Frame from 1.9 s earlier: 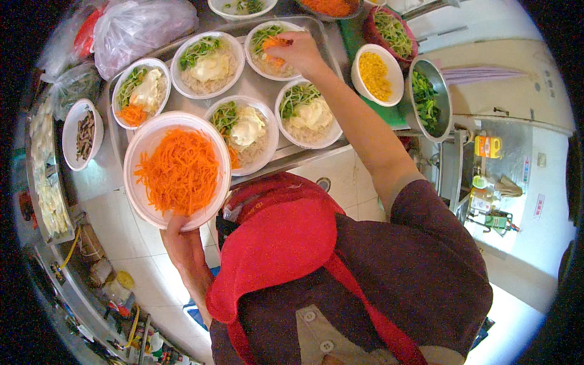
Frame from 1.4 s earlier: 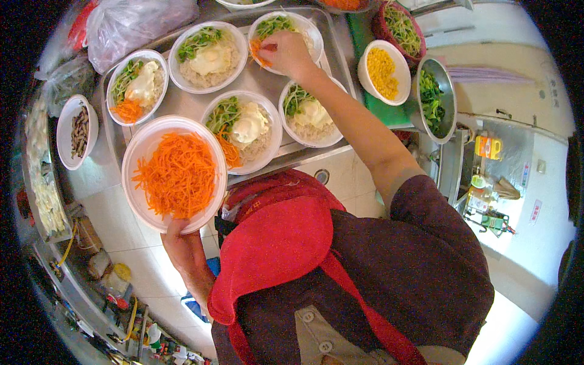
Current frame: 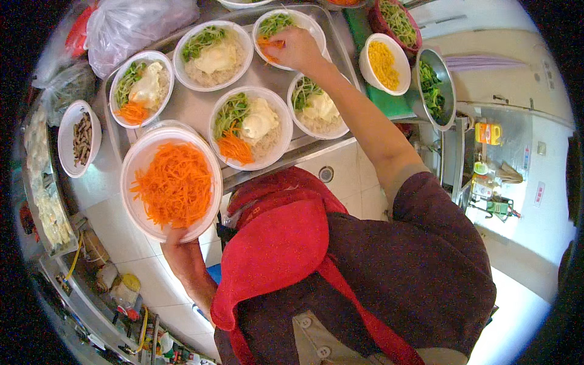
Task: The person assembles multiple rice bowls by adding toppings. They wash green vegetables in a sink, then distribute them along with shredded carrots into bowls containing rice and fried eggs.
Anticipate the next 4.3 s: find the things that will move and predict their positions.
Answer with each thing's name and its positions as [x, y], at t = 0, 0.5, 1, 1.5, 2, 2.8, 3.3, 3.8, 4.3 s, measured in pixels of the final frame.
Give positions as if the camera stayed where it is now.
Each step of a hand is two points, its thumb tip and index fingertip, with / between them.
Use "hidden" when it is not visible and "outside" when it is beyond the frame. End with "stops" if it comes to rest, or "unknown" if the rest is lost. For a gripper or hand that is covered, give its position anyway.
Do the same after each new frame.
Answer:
white bowl of shredded carrots: [172, 183] [183, 192] [203, 199] [215, 207] [210, 204] [211, 172] [204, 168] [197, 170] [166, 182]
bunch of shredded carrots: hidden hidden hidden hidden hidden [215, 169] [215, 142] [200, 141] [204, 60]
left hand: [182, 230]/[168, 205] [201, 238]/[180, 215] [231, 240]/[207, 221] [246, 243]/[218, 227] [238, 243]/[212, 226] [230, 213]/[204, 194] [222, 209]/[203, 184] [209, 215]/[190, 195] [181, 226]/[166, 206]
right hand: [272, 51]/[272, 44] [272, 55]/[273, 51] [260, 46]/[258, 43] [281, 45]/[277, 44] [270, 42]/[264, 36] [223, 189]/[202, 164] [212, 155]/[200, 144] [202, 149]/[193, 137] [198, 58]/[198, 51]

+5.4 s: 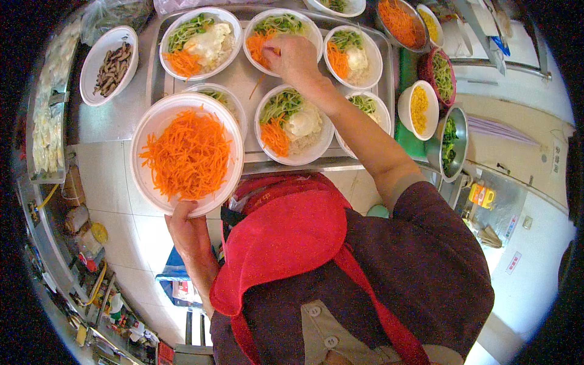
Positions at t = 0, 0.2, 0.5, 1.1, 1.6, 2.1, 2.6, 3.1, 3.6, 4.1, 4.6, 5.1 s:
white bowl of shredded carrots: [186, 155] [190, 155] [191, 158] [188, 168] [173, 184] [171, 195] [223, 188] [276, 171] [308, 161] [312, 168] [273, 191] [266, 205]
bunch of shredded carrots: hidden hidden hidden hidden hidden hidden hidden hidden [296, 178] [313, 177] [282, 218] [274, 218]
left hand: [192, 205]/[179, 179] [195, 205]/[180, 178] [197, 208]/[180, 181] [197, 216]/[182, 190] [188, 231]/[170, 206] [191, 240]/[175, 215] [235, 232]/[214, 208] [277, 215]/[254, 190] [307, 201]/[288, 177] [307, 212]/[288, 182] [269, 233]/[252, 205] [269, 246]/[252, 217]
right hand: [266, 53]/[267, 48] [256, 45]/[258, 40] [274, 31]/[273, 29] [262, 54]/[264, 45] [248, 91]/[248, 90] [254, 90]/[252, 90] [245, 177]/[237, 167] [274, 181]/[260, 171] [299, 183]/[284, 167] [320, 178]/[313, 163] [293, 217]/[284, 209] [282, 230]/[275, 223]

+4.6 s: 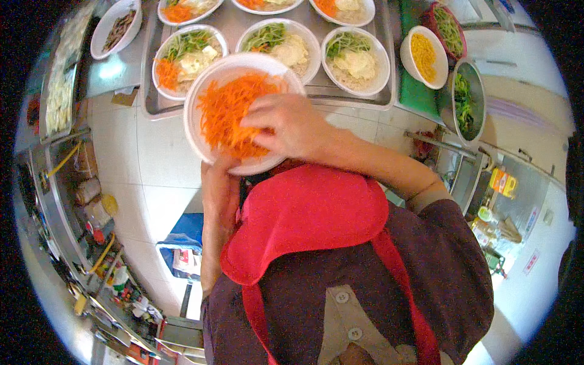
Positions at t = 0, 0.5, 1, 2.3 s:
white bowl of shredded carrots: [245, 113] [238, 129] [251, 107] [235, 106]
bunch of shredded carrots: [245, 133] [237, 133] [345, 63] [331, 67]
left hand: [235, 157]/[225, 130] [234, 174]/[225, 145] [243, 153]/[234, 123] [231, 154]/[220, 129]
right hand: [258, 133]/[248, 123] [247, 149]/[238, 138] [354, 65]/[351, 58] [331, 59]/[333, 56]

